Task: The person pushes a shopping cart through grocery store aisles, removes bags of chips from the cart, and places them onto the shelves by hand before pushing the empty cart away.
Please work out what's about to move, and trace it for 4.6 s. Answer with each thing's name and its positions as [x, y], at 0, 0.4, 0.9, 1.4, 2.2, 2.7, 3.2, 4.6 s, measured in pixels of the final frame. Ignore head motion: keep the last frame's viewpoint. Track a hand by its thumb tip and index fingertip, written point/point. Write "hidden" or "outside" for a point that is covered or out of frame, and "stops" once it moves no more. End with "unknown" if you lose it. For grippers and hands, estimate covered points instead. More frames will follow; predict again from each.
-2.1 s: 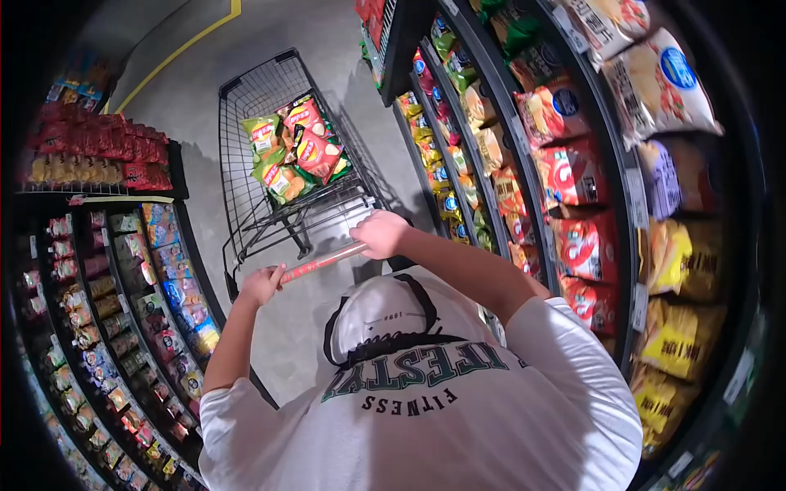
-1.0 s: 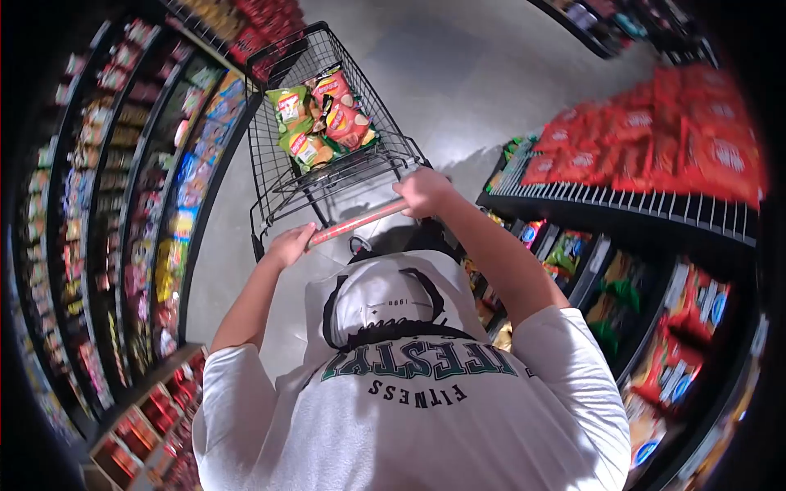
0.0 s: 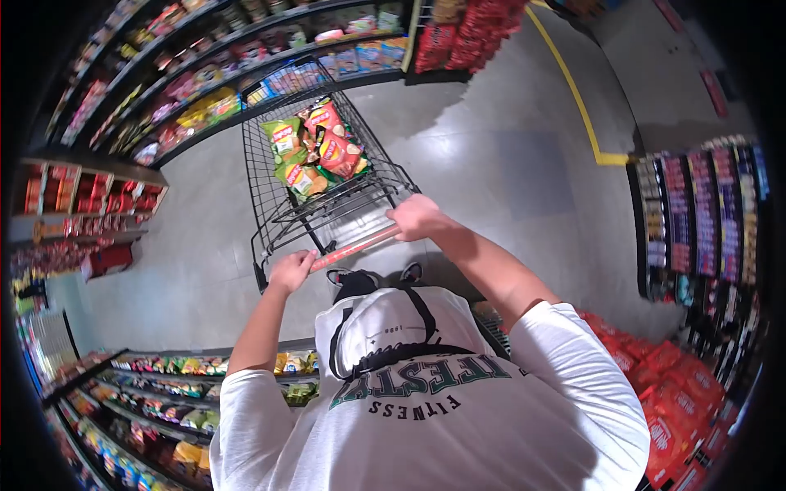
black wire shopping cart: [317, 166] [282, 179] [244, 196] [204, 207] [168, 255] [162, 283] [149, 301] [171, 325]
left hand: [314, 252]/[309, 266] [287, 266]/[285, 274] [244, 274]/[246, 280] [204, 266]/[209, 274] [162, 269]/[176, 277] [152, 297]/[163, 301] [138, 334]/[144, 337] [166, 360]/[165, 368]
right hand: [400, 235]/[400, 223] [360, 227]/[362, 215] [298, 215]/[298, 201] [238, 196]/[235, 185] [168, 206]/[165, 201] [145, 240]/[143, 236] [130, 277]/[131, 272] [121, 278]/[121, 283]

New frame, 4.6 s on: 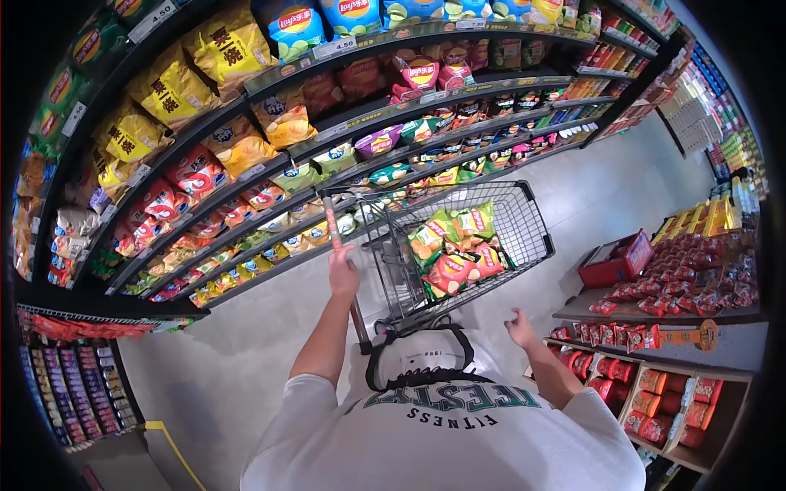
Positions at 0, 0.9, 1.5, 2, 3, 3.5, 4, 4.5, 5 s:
black wire shopping cart: [442, 252] [427, 256] [424, 244] [423, 229] stops
red Lay's chip bag: [450, 273] [434, 254] [426, 237] [418, 177] [360, 92] [368, 90] stops
red Lay's chip bag: [486, 260] [486, 260] [486, 260] [486, 260] [467, 231] [467, 229] [468, 199] [384, 135] [319, 101]
left hand: [347, 262]/[351, 247] [323, 244]/[323, 238] [326, 241]/[324, 234] [406, 205]/[385, 159] [363, 97]/[336, 92] [369, 94]/[359, 98] [401, 167]/[390, 147] [383, 167]/[369, 148] [322, 121]/[300, 118]
right hand: [505, 324]/[514, 310] [449, 240]/[455, 228] [436, 247]/[441, 236] [448, 169]/[444, 163] [483, 222]/[500, 222] [474, 224]/[487, 223] [482, 203]/[483, 192] [404, 124]/[395, 109] [358, 87]/[349, 92]

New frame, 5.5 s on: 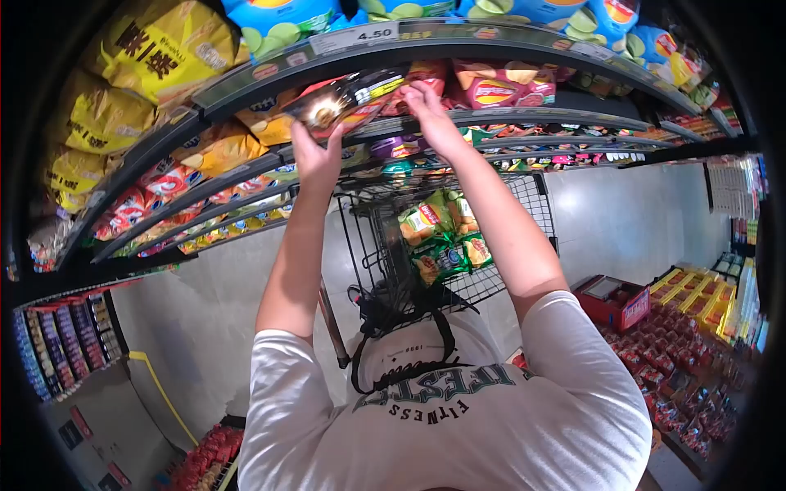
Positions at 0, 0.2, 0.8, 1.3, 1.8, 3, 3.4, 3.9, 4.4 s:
red Lay's chip bag: [344, 103] [352, 101] [341, 102] [344, 93] stops
magenta Lay's chip bag: [538, 87] [538, 87] [538, 87] [538, 87] [538, 87] [538, 87] [525, 73] [544, 83] [541, 79]
left hand: [339, 126]/[309, 110] [344, 114]/[324, 103] [334, 119]/[309, 121] [367, 118]/[380, 107] [360, 113]/[368, 102] [382, 126]/[369, 108] [542, 112]/[564, 113] [548, 95]/[567, 86] [566, 60]/[558, 45]
right hand: [409, 91]/[411, 81] [416, 92]/[414, 83] [419, 114]/[421, 98] [425, 130]/[413, 102] [434, 130]/[426, 110] [512, 146]/[529, 134] [554, 75]/[558, 79] [550, 85]/[549, 97] [538, 100]/[547, 98]

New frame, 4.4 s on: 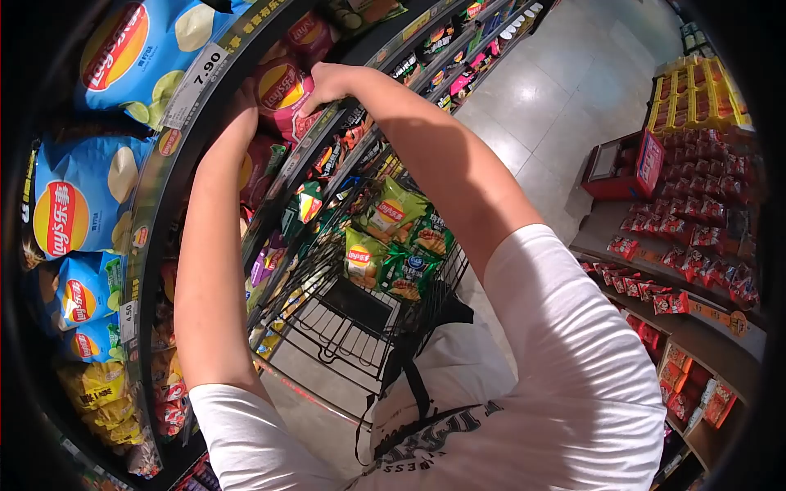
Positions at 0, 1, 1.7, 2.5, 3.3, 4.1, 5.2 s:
black wire shopping cart: [368, 270] [379, 282] [405, 300] [440, 271] [494, 221] [526, 170] [500, 158]
left hand: [250, 74]/[236, 68] [316, 393]/[304, 384] [348, 415]/[337, 408] [397, 402]/[386, 396] [428, 349]/[419, 337] [492, 251]/[484, 236] [486, 276]/[469, 284]
right hand: [302, 117]/[323, 91] [439, 325]/[443, 318] [489, 385]/[489, 374] [584, 341]/[583, 334] [596, 257]/[593, 247] [610, 197]/[607, 184] [595, 154]/[591, 148]

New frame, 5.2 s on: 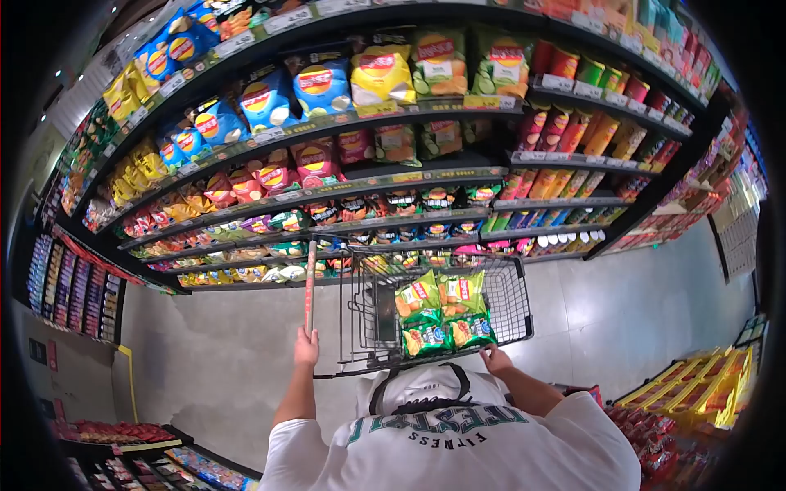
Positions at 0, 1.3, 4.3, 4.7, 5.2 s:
black wire shopping cart: [424, 309] [395, 287] hidden [393, 295] [395, 292]
left hand: [315, 330]/[306, 327] [297, 316]/[297, 303] unknown
right hand: [480, 352]/[488, 350] [297, 276]/[289, 272] unknown

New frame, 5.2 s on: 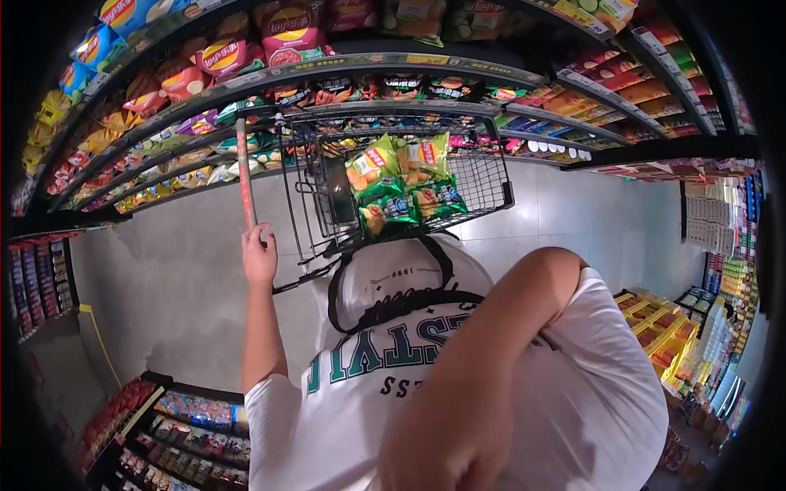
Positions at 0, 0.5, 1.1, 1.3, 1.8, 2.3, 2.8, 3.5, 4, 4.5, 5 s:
light green Lay's chip bag: [424, 158] [424, 158] [424, 158] [424, 158] [424, 158] [424, 158] [423, 156] [413, 160] [414, 156] [424, 155] [451, 167]
left hand: [269, 234]/[266, 226] [270, 235]/[266, 226] [269, 235]/[268, 227] [268, 236]/[266, 227] [265, 229]/[264, 221] [265, 237]/[262, 221] [273, 263]/[253, 241] [352, 317]/[324, 294] [363, 319]/[337, 300] [358, 301]/[354, 286] [388, 227]/[360, 195]
right hand: outside [418, 177]/[355, 187] [434, 217]/[431, 216] [435, 233]/[434, 231] [461, 212]/[459, 204] [447, 177]/[454, 166] [436, 171]/[450, 166] [420, 169]/[432, 160] [427, 163]/[431, 163] [440, 157]/[438, 155] [478, 150]/[476, 145]

